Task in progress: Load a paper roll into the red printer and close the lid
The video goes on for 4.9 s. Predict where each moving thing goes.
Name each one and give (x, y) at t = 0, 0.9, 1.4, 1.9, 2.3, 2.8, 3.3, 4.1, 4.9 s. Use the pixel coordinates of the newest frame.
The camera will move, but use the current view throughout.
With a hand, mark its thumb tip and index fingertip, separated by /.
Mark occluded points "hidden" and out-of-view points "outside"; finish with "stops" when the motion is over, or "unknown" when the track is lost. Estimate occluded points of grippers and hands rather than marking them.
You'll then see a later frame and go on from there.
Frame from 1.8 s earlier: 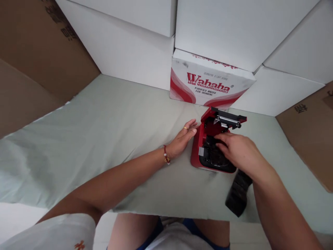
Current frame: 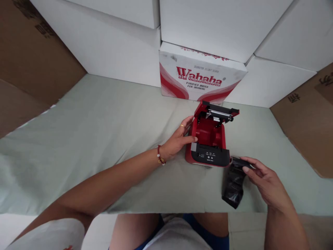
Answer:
red printer's black-topped lid: (217, 111) (217, 111) (217, 111) (217, 111) (217, 111) (210, 125) (208, 131) (205, 133) (205, 133)
black paper roll: (239, 165) (227, 171) stops
black paper roll: (236, 178) (248, 175) (214, 147) (200, 134) (200, 141) (200, 141) hidden hidden (199, 138)
left hand: (200, 139)/(197, 117) (191, 137)/(187, 114) (179, 166)/(190, 157) (203, 178)/(214, 169) (209, 175)/(217, 166) (208, 175)/(217, 168) (192, 157)/(203, 140) (188, 146)/(183, 115) (185, 140)/(184, 121)
right hand: (245, 166)/(242, 159) (246, 171)/(242, 164) (214, 152)/(207, 141) (203, 134)/(201, 129) (238, 118)/(234, 114) (235, 136)/(223, 125) (225, 149)/(215, 147) (211, 183)/(205, 168) (209, 138)/(203, 138)

